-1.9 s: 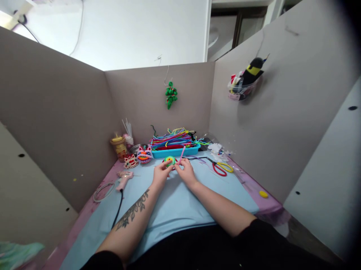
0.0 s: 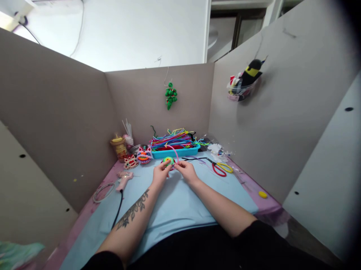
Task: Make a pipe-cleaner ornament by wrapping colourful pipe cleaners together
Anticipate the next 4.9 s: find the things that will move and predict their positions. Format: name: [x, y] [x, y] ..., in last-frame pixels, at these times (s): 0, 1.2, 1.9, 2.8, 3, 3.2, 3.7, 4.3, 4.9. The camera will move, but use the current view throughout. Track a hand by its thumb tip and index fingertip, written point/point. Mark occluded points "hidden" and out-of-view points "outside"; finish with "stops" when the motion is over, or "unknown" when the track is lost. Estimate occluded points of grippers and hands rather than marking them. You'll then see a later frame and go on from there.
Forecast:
green and yellow pipe-cleaner ornament with pink strand: [169, 162] [173, 162] [173, 162] [176, 161] [174, 161] [174, 163] [174, 165] [174, 166] [174, 159]
left hand: [173, 165]/[171, 161] [172, 164]/[175, 163] [174, 168]/[174, 161] [177, 169]/[173, 160] [174, 166]/[169, 160] [174, 168]/[169, 164] [175, 171]/[173, 168] [175, 172]/[173, 169] [175, 166]/[170, 165]

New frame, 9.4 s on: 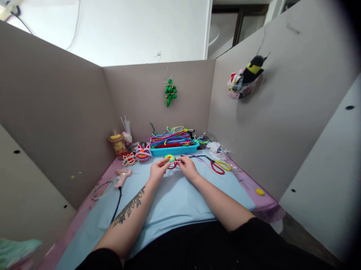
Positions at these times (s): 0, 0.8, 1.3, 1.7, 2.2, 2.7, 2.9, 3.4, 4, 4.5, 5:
right hand: [179, 163]/[176, 161] [189, 157]/[188, 158] [189, 153]/[190, 153] [183, 156]/[186, 155] [177, 162]/[178, 162] unknown

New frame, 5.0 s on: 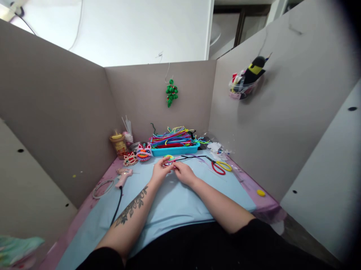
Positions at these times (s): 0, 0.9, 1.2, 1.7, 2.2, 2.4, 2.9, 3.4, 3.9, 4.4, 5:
green and yellow pipe-cleaner ornament with pink strand: [169, 158] [167, 159] [163, 159] [160, 158] [161, 156] [166, 157] [170, 159] [171, 159] [173, 160] [171, 160] [168, 158]
left hand: [175, 165]/[170, 158] [170, 163]/[169, 160] [166, 162]/[165, 160] [162, 160]/[161, 158] [164, 159]/[161, 157] [168, 161]/[166, 159] [174, 165]/[172, 161] [173, 165]/[171, 162] [174, 165]/[172, 162] [173, 164]/[171, 163] [171, 164]/[170, 162]
right hand: [175, 169]/[170, 168] [174, 170]/[170, 170] [173, 170]/[172, 170] [182, 160]/[184, 159] [185, 156]/[186, 158] [178, 162]/[178, 160] [177, 163]/[176, 164] [175, 163]/[176, 164] [175, 164]/[176, 167] [174, 164]/[175, 165] [176, 164]/[172, 163]

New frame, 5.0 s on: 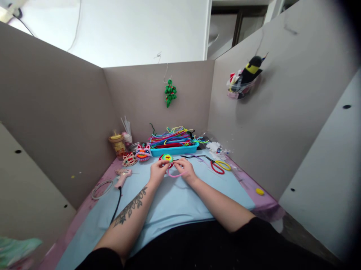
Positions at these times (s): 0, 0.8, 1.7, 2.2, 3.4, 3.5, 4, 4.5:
right hand: [175, 164]/[172, 163] [173, 164]/[175, 168] [175, 166]/[175, 164] [176, 161]/[178, 162] [175, 162]/[177, 165] [175, 162]/[176, 165] [175, 162]/[177, 166] [177, 161]/[180, 163]

